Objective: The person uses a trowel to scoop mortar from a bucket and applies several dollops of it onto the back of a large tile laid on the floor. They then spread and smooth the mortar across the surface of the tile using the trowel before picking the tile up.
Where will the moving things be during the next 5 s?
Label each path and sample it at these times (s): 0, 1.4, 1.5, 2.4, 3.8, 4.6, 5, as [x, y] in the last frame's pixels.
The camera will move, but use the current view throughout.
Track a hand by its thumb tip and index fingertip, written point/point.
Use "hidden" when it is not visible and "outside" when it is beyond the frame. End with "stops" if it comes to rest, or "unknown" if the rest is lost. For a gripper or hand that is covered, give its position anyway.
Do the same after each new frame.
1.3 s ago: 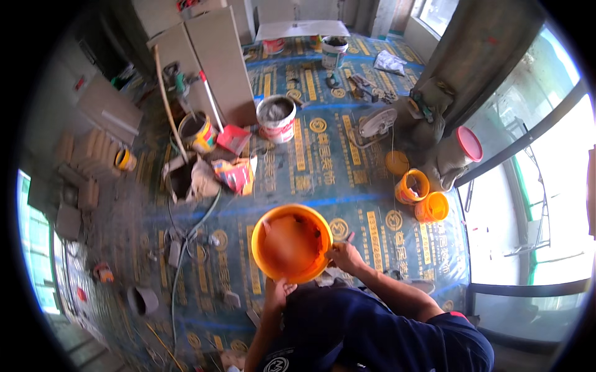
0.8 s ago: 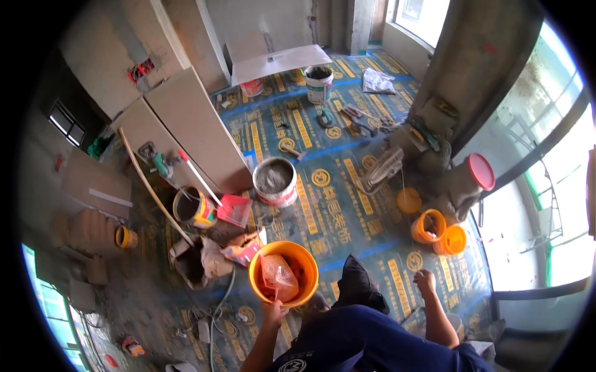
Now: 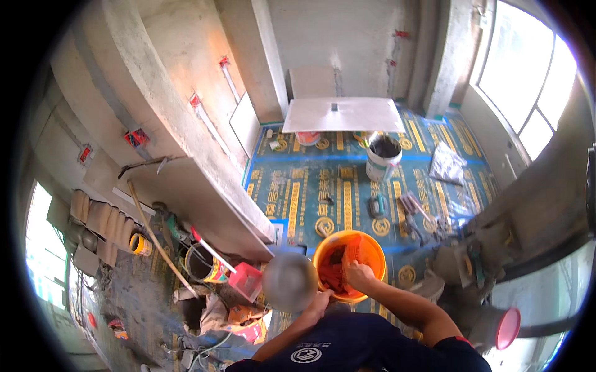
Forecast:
orange plastic bucket: [349, 266] [296, 147] [291, 147] [266, 188] [258, 194] [263, 205] [263, 205]
small clear tile leveling clip: hidden hidden hidden [265, 160] [276, 159] [283, 157] [278, 152]
left hand: [333, 291]/[332, 289] [296, 156]/[292, 159] [290, 156]/[287, 160] [272, 188]/[272, 192] [260, 195]/[265, 196] [265, 212]/[264, 216] [261, 213]/[261, 216]
right hand: [352, 276]/[353, 270] [302, 147]/[301, 144] [296, 144]/[295, 143] [264, 162]/[267, 164] [274, 161]/[279, 164] [283, 159]/[287, 159] [279, 153]/[281, 154]

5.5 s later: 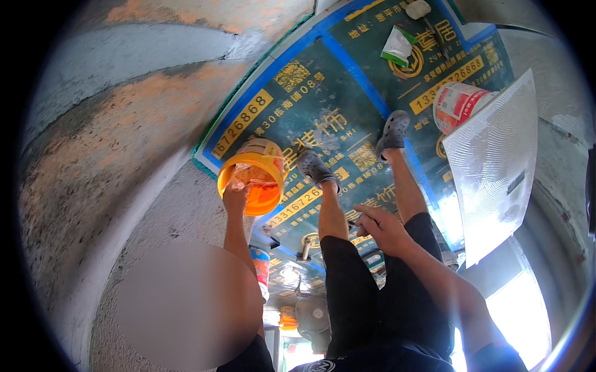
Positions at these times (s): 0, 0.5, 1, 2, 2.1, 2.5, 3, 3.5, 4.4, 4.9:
notched trowel with green handle: hidden hidden hidden hidden hidden hidden hidden hidden [450, 278] [435, 269]
small clear tile leveling clip: [359, 221] [373, 181] hidden hidden hidden hidden hidden hidden hidden hidden
small clear tile leveling clip: hidden hidden hidden [405, 122] [419, 116] [481, 10] hidden hidden hidden hidden
left hand: [246, 184]/[238, 184] [252, 191]/[251, 194] [328, 206]/[326, 199] [396, 126]/[390, 121] [416, 116]/[405, 110] [420, 145]/[404, 131] [411, 178]/[398, 148] [403, 161]/[390, 132] [374, 159]/[374, 132] [399, 208]/[404, 187]
right hand: [366, 219]/[358, 208] [394, 187]/[393, 174] unknown

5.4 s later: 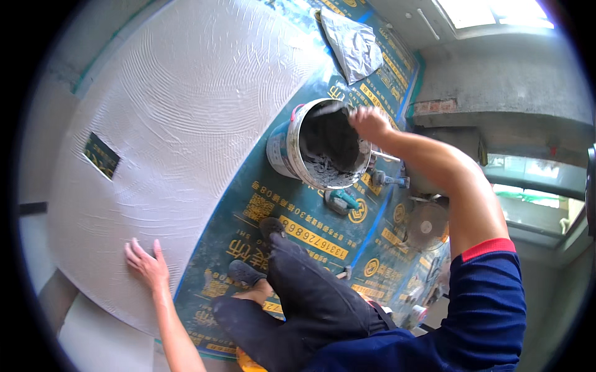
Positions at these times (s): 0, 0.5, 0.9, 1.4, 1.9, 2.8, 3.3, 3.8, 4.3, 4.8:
notched trowel with green handle: [339, 112] [352, 166] [347, 161] [344, 141] [337, 159] [345, 147] [265, 23] [365, 108] [328, 116] [319, 143]
right hand: [362, 128]/[360, 118] [368, 169]/[372, 169] [353, 156]/[374, 164] [353, 144]/[362, 138] [346, 160]/[359, 155] [365, 146]/[366, 152] [261, 50]/[275, 51] [369, 122]/[384, 122] [325, 114]/[329, 108] [320, 138]/[328, 145]

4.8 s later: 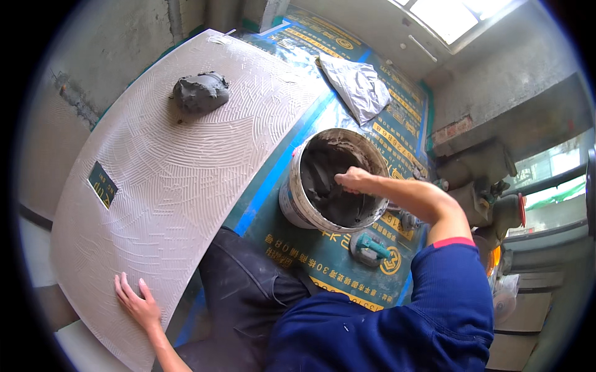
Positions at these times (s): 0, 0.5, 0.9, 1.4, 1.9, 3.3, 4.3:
notched trowel with green handle: [333, 181] [338, 179] [355, 140] [233, 79] [369, 163] [353, 170] [244, 92]
right hand: [336, 179]/[346, 187] [347, 182]/[353, 193] [378, 148]/[381, 165] [244, 119]/[272, 124] [372, 166]/[383, 166] [358, 188]/[368, 195] [259, 136]/[275, 125]

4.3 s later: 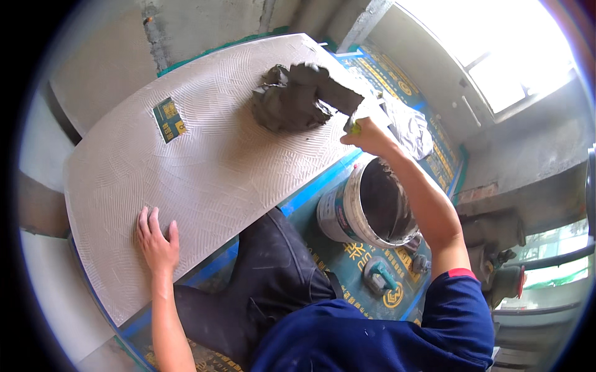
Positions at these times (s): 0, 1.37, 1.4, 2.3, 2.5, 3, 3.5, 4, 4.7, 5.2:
notched trowel with green handle: [339, 100] [393, 217] [392, 218] [375, 203] [393, 200] [353, 164] [105, 167] [386, 121] [382, 199] [367, 210]
left hand: [170, 225]/[153, 210] [155, 227]/[144, 211] [155, 227]/[144, 211] [154, 224]/[142, 210] [165, 225]/[151, 210] [94, 261]/[85, 276] [99, 253]/[92, 269] [94, 253]/[90, 265] [85, 257]/[84, 267] [81, 258]/[83, 271]
right hand: [340, 140]/[352, 137] [390, 211]/[394, 212] [390, 214]/[395, 216] [377, 208]/[379, 213] [395, 214]/[397, 219] [386, 202]/[377, 208] [129, 217]/[144, 215] [391, 189]/[401, 197] [380, 200]/[389, 200] [376, 211]/[380, 223]

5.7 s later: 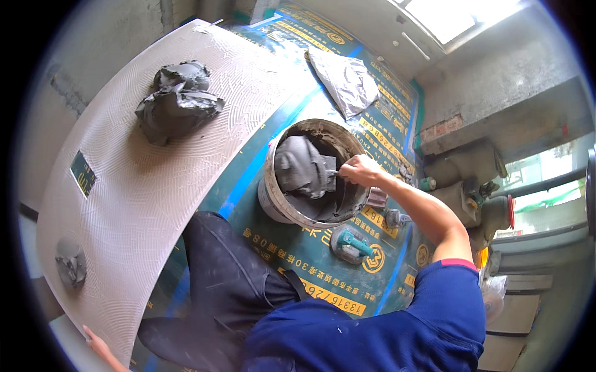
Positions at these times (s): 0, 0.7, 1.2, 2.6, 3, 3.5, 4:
notched trowel with green handle: [322, 173] [130, 174] [238, 98] [307, 184] [321, 168] [195, 135] [40, 216]
left hand: [83, 326]/[84, 339] [89, 323]/[93, 339] [86, 322]/[93, 335] [84, 327]/[83, 337] [91, 329]/[96, 343] [89, 325]/[93, 340] [90, 321]/[93, 336]
right hand: [340, 168]/[347, 178] [161, 200]/[180, 175] [277, 156]/[305, 143] [307, 180]/[313, 189] [339, 170]/[345, 184] [244, 151]/[264, 175] [57, 232]/[66, 211]

